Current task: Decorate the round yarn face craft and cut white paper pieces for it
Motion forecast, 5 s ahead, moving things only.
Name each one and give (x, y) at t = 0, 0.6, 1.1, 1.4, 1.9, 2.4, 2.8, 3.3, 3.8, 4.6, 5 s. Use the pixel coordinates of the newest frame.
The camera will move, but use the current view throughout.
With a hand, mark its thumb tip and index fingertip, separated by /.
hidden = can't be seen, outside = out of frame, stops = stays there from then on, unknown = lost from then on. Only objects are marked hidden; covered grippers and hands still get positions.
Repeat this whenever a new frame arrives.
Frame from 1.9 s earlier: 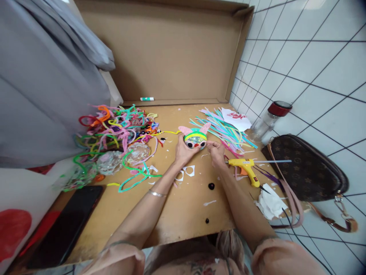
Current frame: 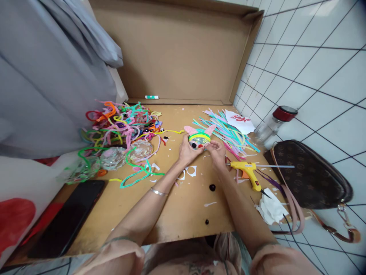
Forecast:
right hand: (205, 144)/(210, 142) (205, 144)/(211, 142) (206, 143)/(211, 142) (212, 143)/(212, 142) (210, 142)/(212, 142) (208, 144)/(213, 143) (208, 144)/(213, 143) (208, 144)/(212, 142) (208, 144)/(212, 142) (211, 148)/(210, 140) (208, 146)/(210, 139)

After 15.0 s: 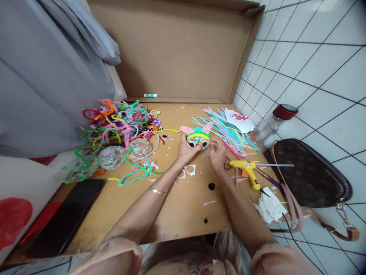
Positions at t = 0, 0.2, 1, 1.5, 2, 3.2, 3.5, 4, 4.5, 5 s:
round face craft with pink ears: (198, 139) (198, 139) (197, 139) (197, 139) (199, 139) (198, 131) (197, 131) (195, 137) stops
left hand: (201, 145)/(189, 136) (202, 145)/(190, 136) (201, 144)/(189, 135) (202, 144)/(189, 135) (202, 147)/(190, 133) (194, 134)/(191, 126) (191, 132)/(190, 124) (190, 138)/(189, 130) (193, 141)/(186, 129) (193, 142)/(186, 129)
right hand: (211, 146)/(209, 141) (211, 147)/(208, 140) (213, 145)/(213, 141) (213, 145)/(213, 141) (214, 144)/(214, 141) (211, 141)/(213, 133) (210, 140)/(212, 134) (207, 144)/(209, 139) stops

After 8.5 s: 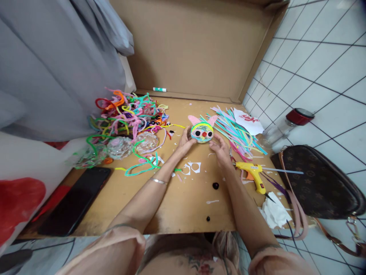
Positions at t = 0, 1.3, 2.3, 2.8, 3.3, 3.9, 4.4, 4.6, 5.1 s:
left hand: (198, 141)/(193, 125) (198, 135)/(195, 129) (199, 136)/(193, 126) (196, 128)/(194, 127) (199, 130)/(196, 129) stops
right hand: (209, 145)/(212, 135) (209, 144)/(214, 133) (211, 141)/(215, 132) (209, 130)/(210, 127) (208, 133)/(211, 130) (207, 132)/(209, 128) stops

